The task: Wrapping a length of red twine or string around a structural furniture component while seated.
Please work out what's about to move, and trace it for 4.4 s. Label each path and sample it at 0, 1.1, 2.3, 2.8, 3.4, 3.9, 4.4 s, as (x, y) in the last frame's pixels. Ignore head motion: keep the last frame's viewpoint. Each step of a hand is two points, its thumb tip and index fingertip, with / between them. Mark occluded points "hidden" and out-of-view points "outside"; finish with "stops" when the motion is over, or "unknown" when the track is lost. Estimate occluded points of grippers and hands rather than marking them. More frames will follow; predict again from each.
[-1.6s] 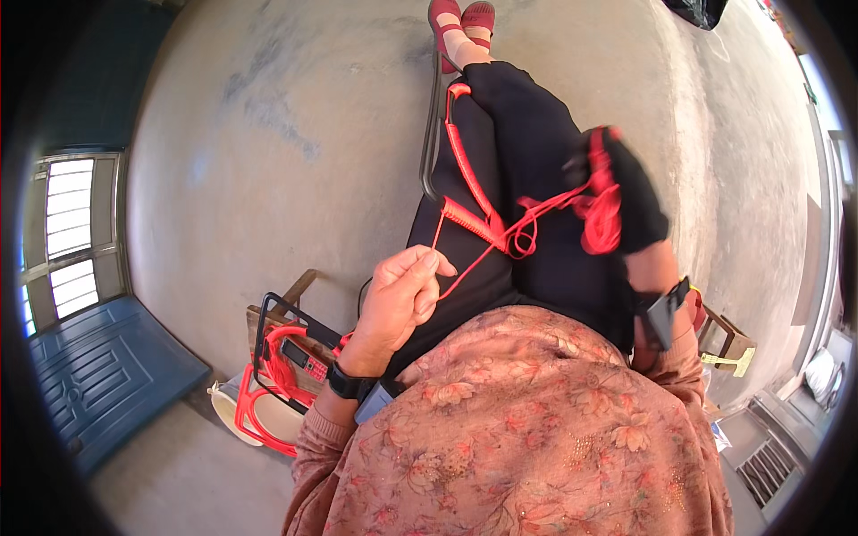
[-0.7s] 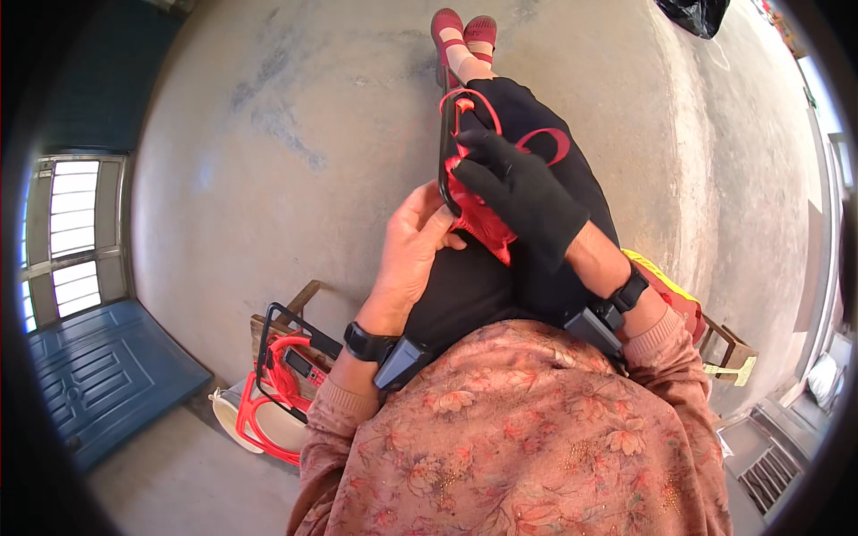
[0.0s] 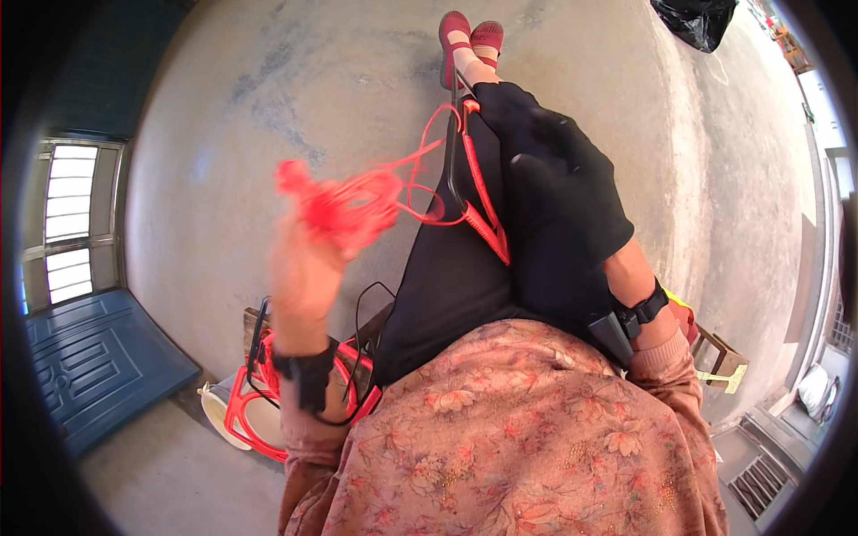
red twine bundle: (338, 204) (441, 229) (579, 242) (493, 211) (449, 187) (252, 385) (441, 245)
left hand: (290, 200)/(313, 185) (462, 218)/(439, 201) (373, 262)/(406, 257) (404, 328)/(410, 341) (450, 199)/(452, 183) (183, 365)/(220, 371) (471, 227)/(459, 226)
right hand: (526, 160)/(533, 118) (583, 271)/(588, 285) (562, 218)/(554, 202) (480, 223)/(490, 198) (473, 186)/(473, 163) (428, 241)/(405, 194) (509, 313)/(505, 307)

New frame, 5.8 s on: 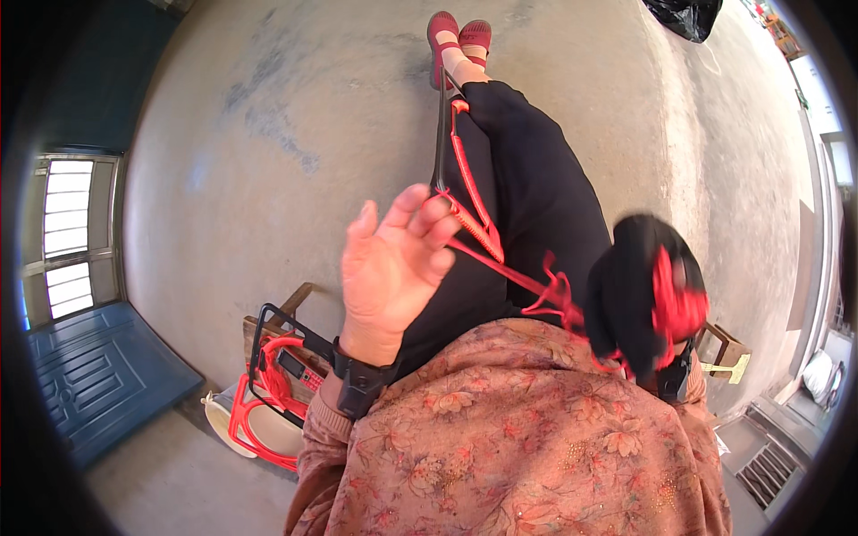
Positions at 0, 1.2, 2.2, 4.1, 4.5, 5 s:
red twine bundle: (670, 306) (518, 177) (333, 260) (469, 221) (469, 230) (449, 242)
black metal frame partly wrapped in red: (456, 167) (456, 167) (456, 167) (449, 170) (438, 170) (429, 171)
left hand: (362, 206)/(432, 181) (425, 194)/(430, 165) (321, 235)/(328, 230) (403, 281)/(410, 290) (381, 213)/(384, 194) (411, 219)/(418, 223)
right hand: (633, 334)/(636, 300) (505, 139)/(505, 134) (515, 272)/(506, 285) (464, 235)/(477, 209) (461, 246)/(469, 226) (460, 246)/(460, 238)

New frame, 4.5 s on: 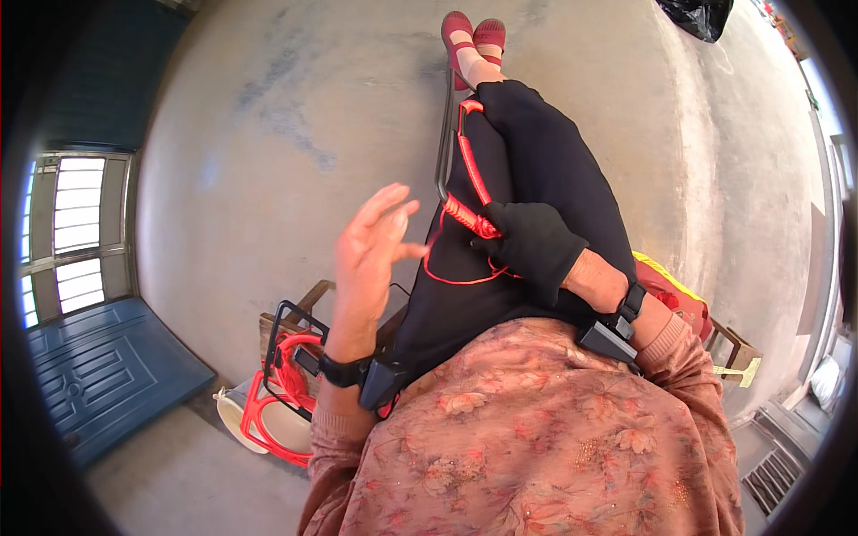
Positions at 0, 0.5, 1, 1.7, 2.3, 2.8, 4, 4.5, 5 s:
red twine bundle: (488, 229) (468, 241) (586, 210) (527, 138) (352, 246) (361, 273) (521, 148) (617, 243) (495, 214)
left hand: (400, 212)/(403, 192) (430, 218)/(437, 222) (420, 259)/(436, 267) (440, 198)/(451, 179) (294, 245)/(316, 223) (354, 238)/(354, 234) (439, 201)/(432, 175) (349, 237)/(392, 229) (403, 325)/(413, 338)
right hand: (480, 245)/(488, 224) (479, 244)/(479, 237) (586, 144)/(562, 157) (522, 141)/(527, 124) (493, 169)/(502, 110) (538, 269)/(526, 279) (590, 227)/(577, 191) (635, 264)/(619, 231) (485, 226)/(493, 206)

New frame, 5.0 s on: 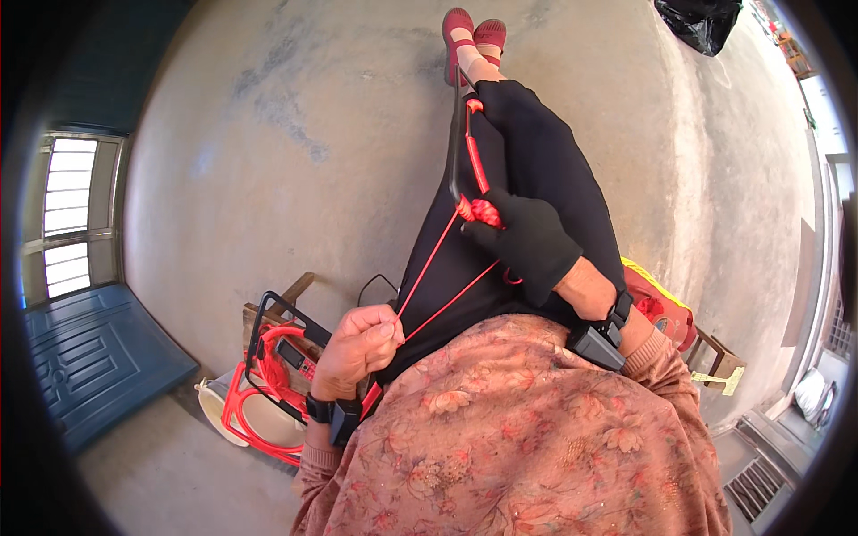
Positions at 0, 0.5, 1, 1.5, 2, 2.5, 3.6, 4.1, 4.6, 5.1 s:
red twine bundle: (485, 213) (478, 178) (329, 260) (405, 251) (402, 198) (496, 172) (581, 215) (573, 163) (416, 191) (227, 305)
left hand: (388, 320)/(398, 334) (455, 199)/(455, 169) (279, 220)/(301, 239) (421, 220)/(412, 218) (403, 199)/(398, 185) (432, 198)/(424, 171) (413, 282)/(423, 299) (413, 193)/(429, 155) (383, 182)/(399, 179) (186, 254)/(203, 282)
right hand: (475, 224)/(483, 205) (487, 168)/(488, 154) (460, 172)/(467, 121) (561, 241)/(553, 247) (559, 168)/(545, 152) (529, 168)/(522, 154) (590, 151)/(565, 156) (585, 128)/(578, 126) (504, 163)/(505, 146) (521, 168)/(504, 177)

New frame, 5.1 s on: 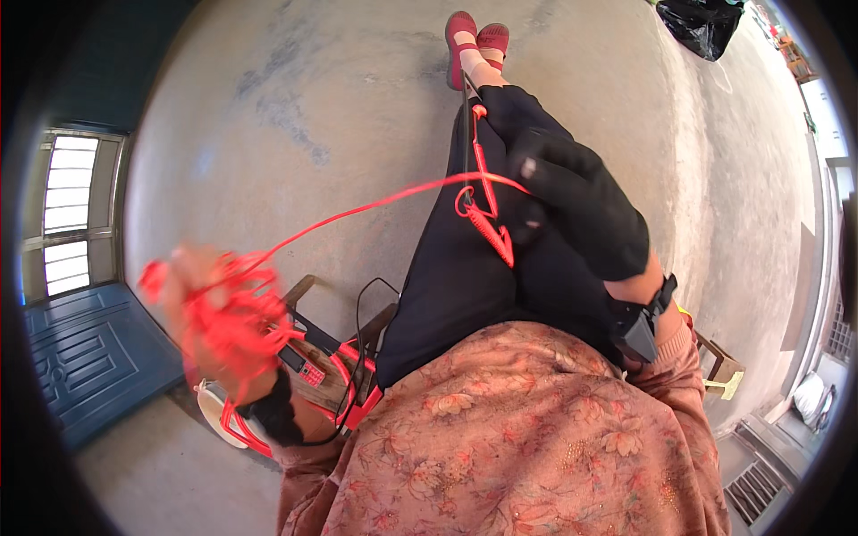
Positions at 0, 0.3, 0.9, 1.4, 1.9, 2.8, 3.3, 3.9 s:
red twine bundle: (225, 311) (450, 235) (399, 175) (567, 180) (539, 242) (486, 239) (498, 261) (654, 194)
black metal frame partly wrapped in red: (476, 169) (476, 169) (476, 169) (476, 169) (476, 169) (466, 179) (476, 191) (482, 182)
left hand: (184, 258)/(201, 287) (471, 220)/(449, 207) (397, 194)/(391, 174) (454, 202)/(472, 179) (360, 265)/(392, 255) (449, 209)/(464, 215) (425, 247)/(439, 242) (425, 292)/(447, 305)
right hand: (526, 174)/(508, 183) (557, 248)/(558, 238) (523, 177)/(520, 159) (605, 169)/(595, 142) (529, 214)/(514, 200) (475, 255)/(480, 238) (487, 275)/(496, 257) (669, 145)/(639, 135)

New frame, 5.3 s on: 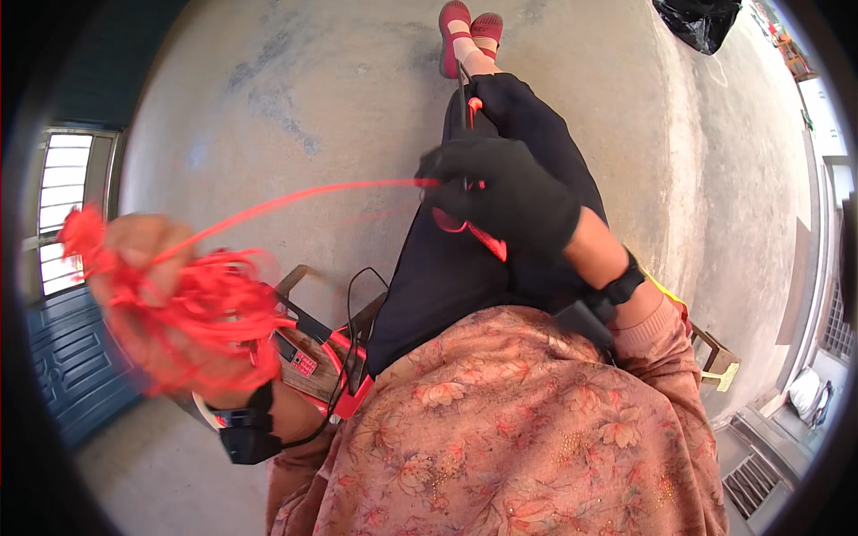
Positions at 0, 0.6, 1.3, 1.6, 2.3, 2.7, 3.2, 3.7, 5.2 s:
red twine bundle: (188, 301) (448, 213) (460, 211) (589, 216) (488, 222) (519, 184) (456, 204) (252, 279) (557, 172)
black metal frame partly wrapped in red: (468, 127) (468, 127) (468, 127) (468, 127) (472, 169) stops
left hand: (119, 267)/(123, 242) (474, 223)/(456, 196) (454, 216)/(453, 201) (448, 191)/(479, 182) (384, 320)/(389, 335) (417, 192)/(433, 167) (433, 204)/(438, 199) (203, 229)/(237, 216) (451, 208)/(473, 172)
right hand: (453, 200)/(437, 165) (579, 295)/(576, 302) (497, 206)/(493, 192) (647, 180)/(609, 151) (471, 239)/(479, 222) (513, 171)/(522, 157) (522, 177)/(523, 151) (476, 188)/(466, 190) (626, 156)/(589, 128)

